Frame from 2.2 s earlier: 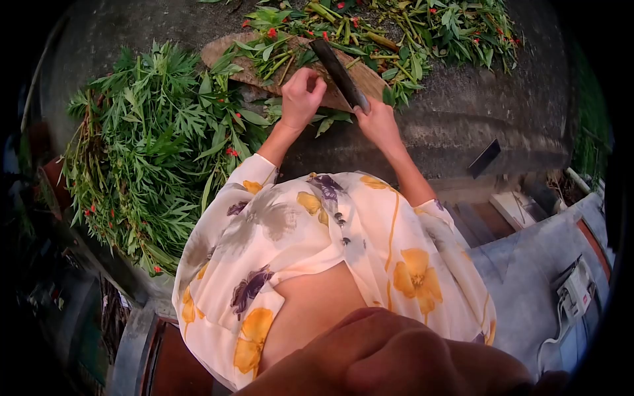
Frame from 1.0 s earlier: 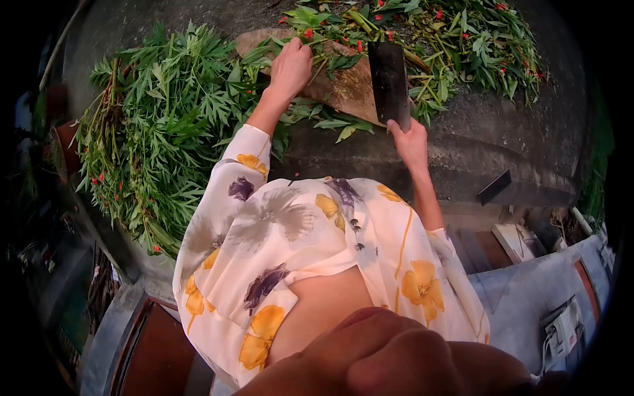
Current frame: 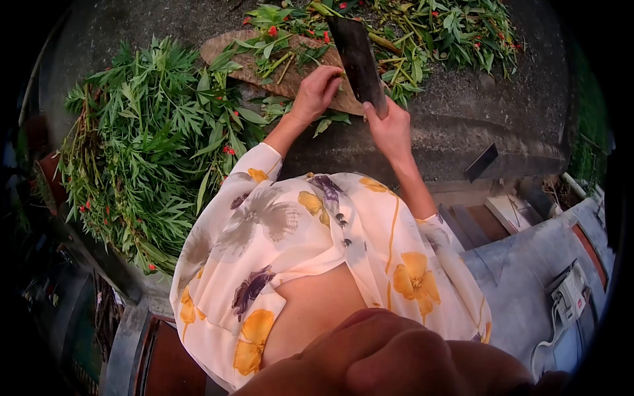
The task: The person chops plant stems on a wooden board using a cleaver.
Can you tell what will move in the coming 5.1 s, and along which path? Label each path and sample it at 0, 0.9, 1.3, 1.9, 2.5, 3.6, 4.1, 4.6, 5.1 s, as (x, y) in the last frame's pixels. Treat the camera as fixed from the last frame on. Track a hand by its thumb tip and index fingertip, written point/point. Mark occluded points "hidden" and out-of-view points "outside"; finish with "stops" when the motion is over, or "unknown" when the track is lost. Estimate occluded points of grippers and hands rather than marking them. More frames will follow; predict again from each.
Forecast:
dark metal cleaver: (357, 61) (348, 68) (348, 67) (341, 71) (338, 73) (350, 73) (358, 70) (350, 57) (341, 55)
short green leafy stem: (342, 76) (339, 75) (339, 76) (336, 78) (329, 75) hidden hidden hidden hidden
short green stem piece: hidden hidden hidden hidden hidden (319, 62) (318, 56) (334, 65) (331, 66)
left hand: (339, 78)/(339, 69) (338, 78)/(335, 73) (335, 79)/(333, 71) (331, 77)/(331, 72) (327, 77)/(325, 73) (323, 57)/(327, 56) (322, 58)/(321, 64) (334, 68)/(331, 63) (331, 69)/(331, 63)
right hand: (366, 101)/(372, 101) (363, 108)/(369, 108) (361, 106)/(368, 108) (358, 109)/(364, 112) (355, 108)/(360, 106) (363, 107)/(368, 108) (365, 108)/(369, 110) (363, 97)/(369, 99) (355, 96)/(364, 98)

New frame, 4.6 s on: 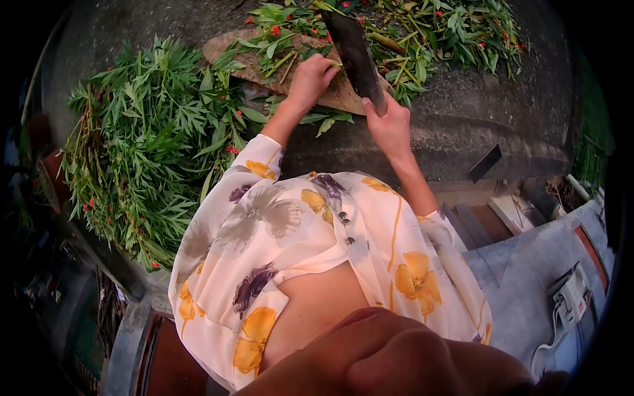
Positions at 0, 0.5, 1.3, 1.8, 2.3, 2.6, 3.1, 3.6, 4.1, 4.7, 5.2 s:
dark metal cleaver: (353, 56) (344, 55) (343, 57) (341, 65) (338, 69) (333, 72) (345, 68) (356, 63) (380, 68) (368, 79) (347, 73)
small bunch of green stems: hidden hidden hidden hidden hidden hidden hidden hidden (315, 39) (274, 62) (310, 74)
left hand: (337, 68)/(334, 63) (334, 68)/(333, 63) (334, 69)/(332, 64) (333, 72)/(329, 66) (328, 75)/(326, 70) (328, 77)/(326, 72) (307, 75)/(305, 71) (309, 54)/(309, 54) (320, 43)/(315, 49) (279, 63)/(276, 58) (311, 77)/(303, 76)
right hand: (365, 98)/(372, 99) (358, 96)/(367, 98) (359, 98)/(367, 101) (358, 102)/(365, 105) (357, 106)/(363, 108) (354, 106)/(359, 105) (361, 102)/(366, 103) (368, 99)/(373, 102) (376, 105)/(379, 110) (365, 116)/(375, 124) (355, 111)/(361, 113)

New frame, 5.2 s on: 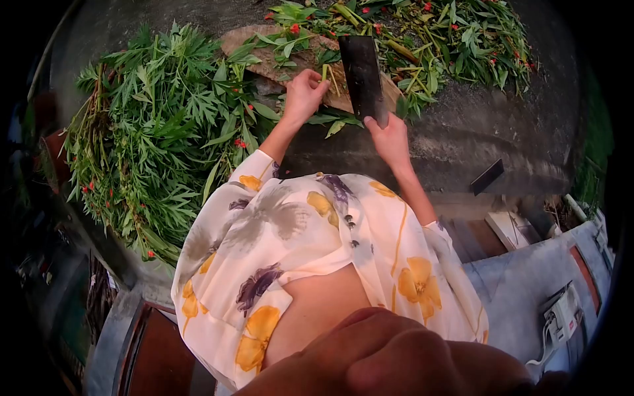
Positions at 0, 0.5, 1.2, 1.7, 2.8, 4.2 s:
dark metal cleaver: (363, 77) (342, 72) (343, 66) (393, 64) (378, 62) (368, 67)
small bunch of green stems: (325, 75) (329, 80) (326, 84) (364, 84) (366, 81) (360, 78)
left hand: (326, 78)/(318, 77) (331, 87)/(324, 87) (322, 86)/(318, 80) (362, 85)/(363, 77) (364, 80)/(364, 74) (360, 80)/(358, 74)
right hand: (367, 116)/(372, 118) (353, 109)/(358, 108) (353, 101)/(358, 105) (391, 100)/(396, 101) (384, 104)/(390, 106) (381, 105)/(387, 107)

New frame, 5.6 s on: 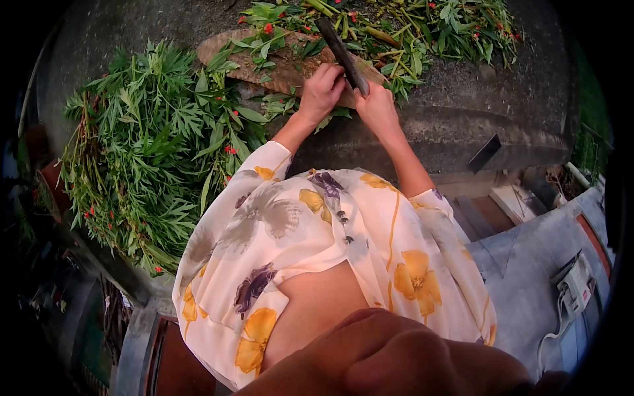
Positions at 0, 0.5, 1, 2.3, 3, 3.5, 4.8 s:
dark metal cleaver: (341, 53) (340, 50) (345, 64) (384, 69) (356, 50) (354, 53) (348, 55)
thin yellow-green stem: hidden hidden (325, 79) (335, 67) (346, 68) (346, 68) (339, 66)
left hand: (340, 75)/(341, 67) (321, 68)/(323, 63) (284, 45)/(282, 36) (339, 61)/(336, 55) (342, 67)/(342, 59) (342, 68)/(343, 61) (339, 69)/(336, 66)
right hand: (356, 87)/(360, 86) (357, 81)/(362, 82) (367, 92)/(374, 94) (387, 110)/(392, 114) (370, 89)/(378, 93) (370, 91)/(379, 97) (365, 92)/(371, 96)

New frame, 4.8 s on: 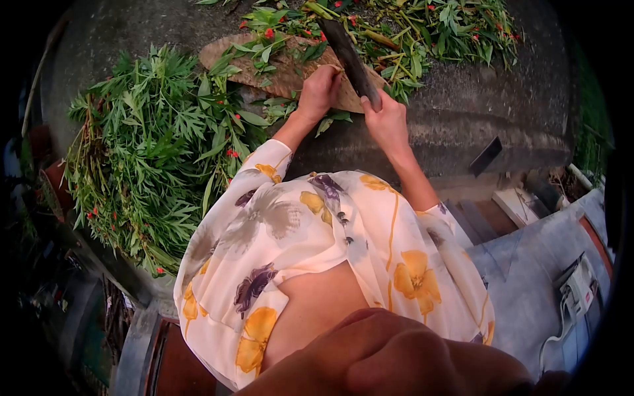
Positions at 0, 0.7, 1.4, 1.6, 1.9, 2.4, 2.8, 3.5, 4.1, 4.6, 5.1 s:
dark metal cleaver: (348, 59) (343, 63) (334, 64) (334, 66) (335, 64) (367, 62) (418, 66) (359, 71) (352, 62) (346, 64) (334, 63)
left hand: (339, 73)/(336, 70) (336, 72)/(335, 64) (328, 70)/(326, 64) (328, 73)/(326, 67) (324, 70)/(320, 66) (330, 63)/(323, 56) (375, 23)/(368, 23) (322, 83)/(316, 80) (326, 78)/(325, 69) (325, 70)/(325, 66) (328, 73)/(332, 68)
right hand: (364, 96)/(371, 99) (360, 97)/(368, 101) (355, 96)/(360, 96) (355, 99)/(359, 96) (356, 95)/(359, 93) (373, 98)/(379, 100) (404, 101)/(405, 109) (371, 103)/(377, 106) (364, 98)/(370, 102) (358, 99)/(366, 101) (356, 96)/(365, 99)

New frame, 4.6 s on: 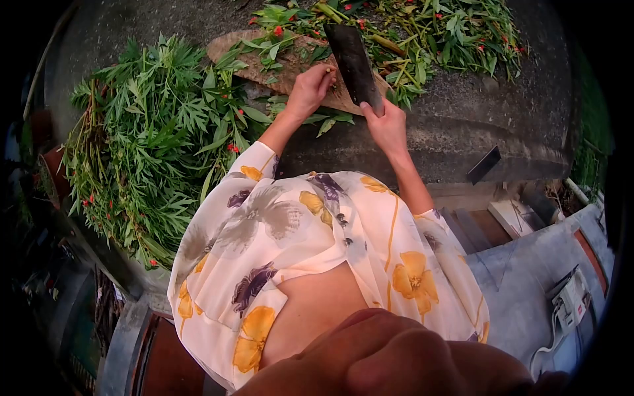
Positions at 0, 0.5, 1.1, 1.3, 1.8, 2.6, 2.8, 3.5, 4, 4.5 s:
dark metal cleaver: (353, 66) (341, 64) (347, 63) (348, 63) (348, 66) (342, 70) (339, 69) (340, 77) (334, 75) (334, 75)
thin yellow-green stem pieces: (332, 71) (335, 71) (337, 70) (338, 69) (337, 70) (335, 75) (333, 75) (326, 79) (319, 81) (314, 82)
left hand: (331, 71)/(331, 66) (334, 74)/(338, 69) (336, 74)/(338, 70) (338, 74)/(341, 66) (339, 76)/(339, 70) (335, 78)/(333, 72) (333, 78)/(330, 73) (326, 79)/(322, 76) (313, 77)/(310, 75) (243, 62)/(245, 59)
right hand: (363, 101)/(370, 104) (361, 98)/(369, 101) (363, 98)/(372, 104) (362, 98)/(372, 104) (363, 100)/(371, 104) (359, 103)/(364, 106) (358, 105)/(363, 106) (357, 109)/(364, 111) (351, 105)/(358, 109) (352, 105)/(358, 107)

